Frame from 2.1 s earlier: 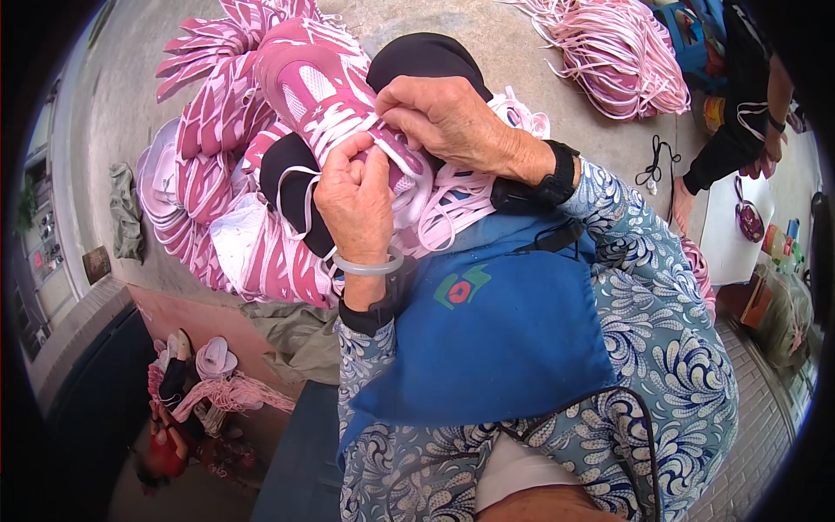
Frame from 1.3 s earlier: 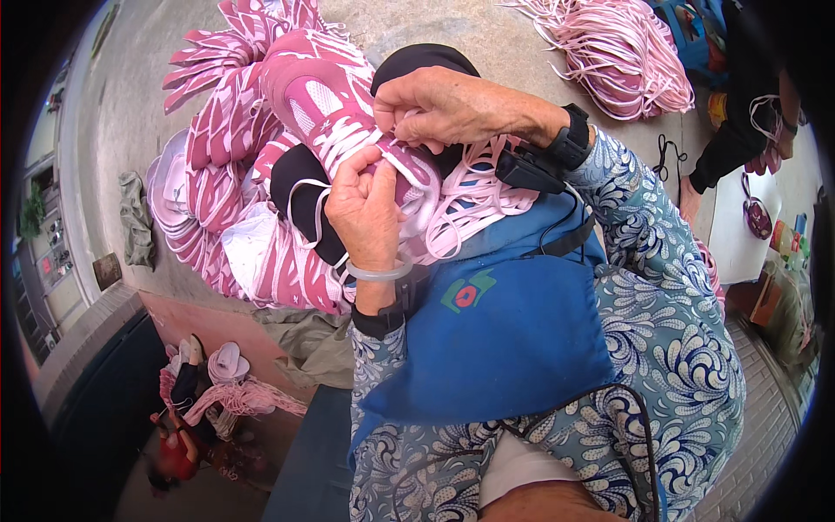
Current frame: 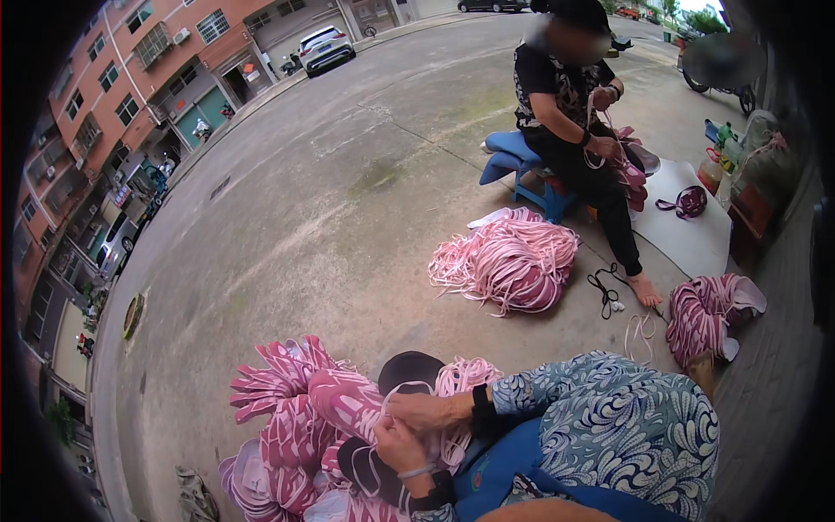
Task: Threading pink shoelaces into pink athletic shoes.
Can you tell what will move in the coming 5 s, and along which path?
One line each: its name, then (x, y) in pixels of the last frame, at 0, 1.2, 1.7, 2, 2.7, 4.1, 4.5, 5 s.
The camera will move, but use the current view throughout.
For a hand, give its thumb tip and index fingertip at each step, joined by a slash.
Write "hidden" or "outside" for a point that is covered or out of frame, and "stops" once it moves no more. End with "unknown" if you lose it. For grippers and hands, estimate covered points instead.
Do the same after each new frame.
pink athletic shoe upper: (357, 410) (371, 421) (375, 427) (375, 427) (376, 423) (378, 426) (391, 430) (391, 430)
left hand: (396, 415)/(393, 421) (388, 444)/(411, 432) (432, 461)/(452, 465) (419, 463)/(434, 473) (378, 446)/(373, 444) (422, 487)/(449, 503) (471, 463)/(485, 483) outside
right hand: (404, 429)/(394, 417) (451, 519)/(449, 515) (408, 440)/(425, 453) (405, 445)/(410, 457) (412, 462)/(425, 472) (410, 426)/(403, 420) (401, 440)/(401, 457) (412, 388)/(423, 396)

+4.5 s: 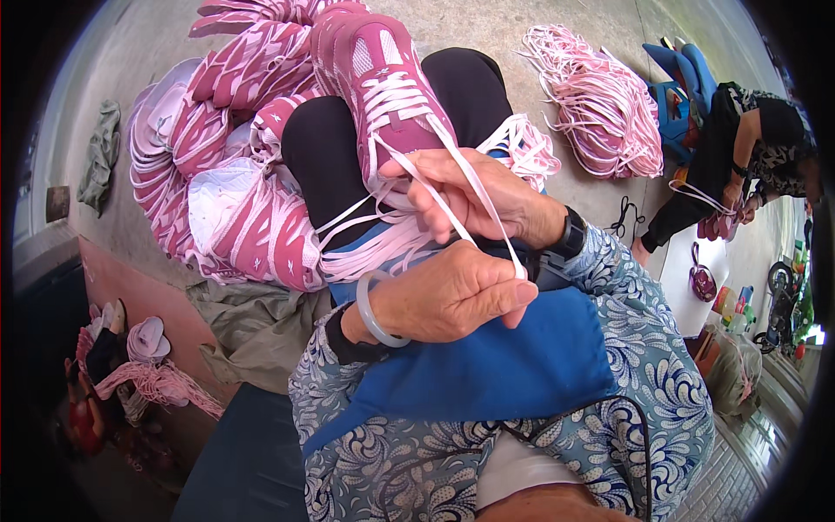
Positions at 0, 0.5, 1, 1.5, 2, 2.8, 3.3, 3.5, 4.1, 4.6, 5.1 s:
pink athletic shoe upper: (389, 99) (389, 99) (389, 99) (389, 99) (389, 99) (389, 99) (389, 99) (399, 134) (404, 133) (390, 130) (403, 110)
left hand: (530, 294)/(498, 322) (117, 289)/(129, 308) (103, 319)/(110, 305) (361, 163)/(359, 137) (345, 132)/(342, 125) (342, 158)/(349, 148) (360, 147)/(366, 142) (368, 146)/(369, 141) (376, 159)/(363, 138) (347, 159)/(356, 135) (367, 150)/(373, 137)
right hand: (425, 155)/(397, 178) (509, 105)/(502, 125) (501, 120)/(501, 134) (431, 141)/(435, 124) (456, 146)/(446, 135) (491, 74)/(475, 76) (518, 65)/(505, 70) (559, 3)/(546, 18) (461, 122)/(456, 110) (451, 125)/(435, 108) (461, 128)/(457, 111)

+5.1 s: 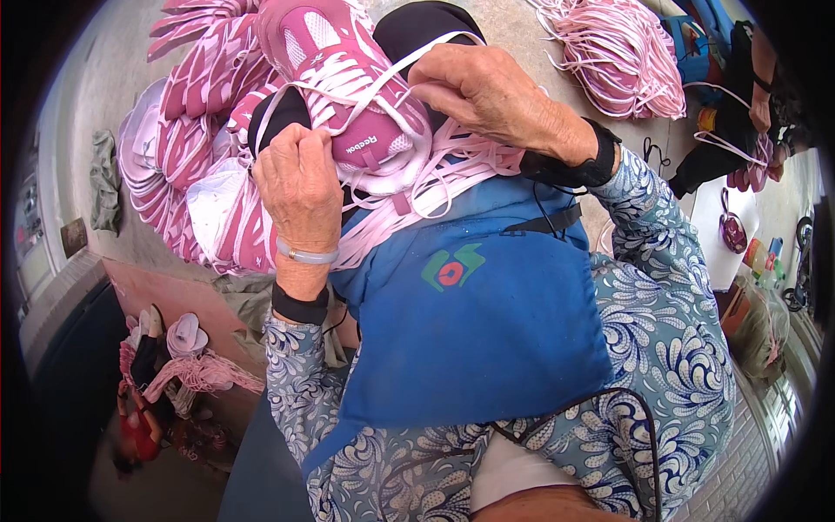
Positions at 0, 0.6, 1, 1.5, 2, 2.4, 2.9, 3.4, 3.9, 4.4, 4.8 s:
pink shoelace: (342, 81) (339, 82) (339, 88) (341, 81) (319, 107) (328, 105) (345, 91) (329, 103) (330, 101) (331, 103) (330, 86)
left hand: (327, 139)/(327, 126) (326, 139)/(324, 129) (325, 147)/(310, 137) (318, 140)/(319, 124) (364, 191)/(354, 185) (328, 151)/(296, 123) (331, 107)/(321, 104) (281, 55)/(304, 73) (343, 18)/(338, 36) (348, 29)/(348, 30) (358, 192)/(381, 185)
right hand: (423, 94)/(417, 75) (393, 95)/(409, 88) (390, 90)/(408, 58) (411, 119)/(389, 92) (383, 162)/(369, 158) (385, 179)/(384, 184) (396, 223)/(400, 224) (426, 337)/(432, 330) (504, 384)/(494, 372) (397, 391)/(398, 371) (331, 376)/(335, 357)

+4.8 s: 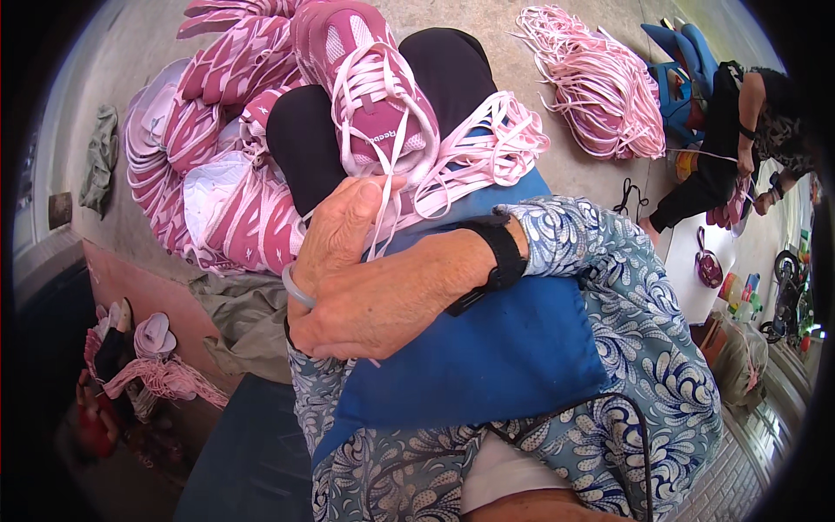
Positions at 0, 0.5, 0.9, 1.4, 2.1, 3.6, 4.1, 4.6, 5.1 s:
pink athletic shoe upper: (368, 89) (368, 89) (368, 89) (368, 89) (381, 102) (381, 99) (378, 116) (378, 112) (375, 108)
left hand: (378, 186)/(394, 187) (423, 211)/(437, 240) (342, 187)/(369, 214) (252, 133)/(276, 108) (365, 176)/(374, 177) (295, 187)/(292, 175) (331, 159)/(326, 151) (348, 145)/(350, 133) (363, 139)/(359, 134)
right hand: (330, 364)/(336, 345) (434, 150)/(416, 164) (423, 133)/(410, 160) (454, 34)/(440, 41) (472, 140)/(460, 126) (439, 128)/(428, 118) (440, 147)/(447, 112) (453, 127)/(447, 107) (420, 117)/(412, 111)

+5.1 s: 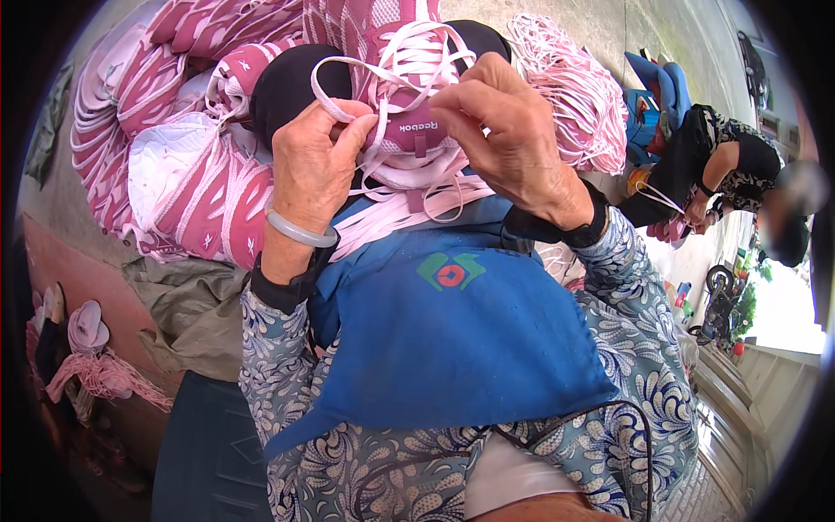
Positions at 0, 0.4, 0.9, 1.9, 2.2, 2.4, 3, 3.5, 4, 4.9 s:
pink athletic shoe upper: (407, 85) (403, 83) (402, 66) (389, 60) (392, 58) (383, 67) (163, 137) (201, 157) stops
pink shoelace: (412, 63) (414, 70) (418, 64) (397, 76) (392, 82) (359, 71) hidden hidden hidden hidden
pink athletic shoe upper: hidden hidden hidden hidden hidden hidden (357, 63) (371, 61) (380, 35) (379, 30)
left hand: (370, 117)/(365, 110) (375, 137)/(357, 113) (370, 112)/(358, 90) (447, 162)/(424, 152) (450, 154)/(431, 146) (425, 144)/(424, 136) (110, 215)/(120, 210) (216, 162)/(188, 118) (356, 101)/(368, 37) (372, 112)/(403, 52)
right hand: (453, 107)/(447, 98) (406, 147)/(403, 126) (404, 129)/(410, 121) outside outside outside (382, 52)/(373, 25) (414, 54)/(420, 30) (422, 52)/(422, 35) (415, 65)/(419, 41)

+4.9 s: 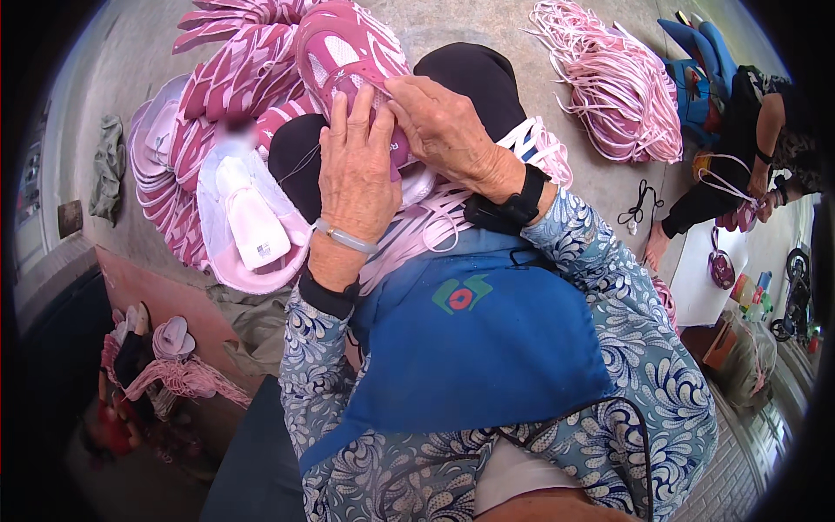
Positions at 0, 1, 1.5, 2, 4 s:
pink athletic shoe upper: (359, 89) (375, 145) stops
pink shoelace: hidden (401, 220) (440, 211) (529, 176) (270, 150)
left hand: (381, 159)/(388, 102) (332, 247)/(335, 237) (424, 234)/(421, 217) (473, 180)/(450, 117) (110, 391)/(120, 394)
right hand: (401, 111)/(395, 90) (476, 198)/(470, 189) (487, 198)/(475, 186) (637, 67)/(589, 34) (617, 5)/(587, 19)

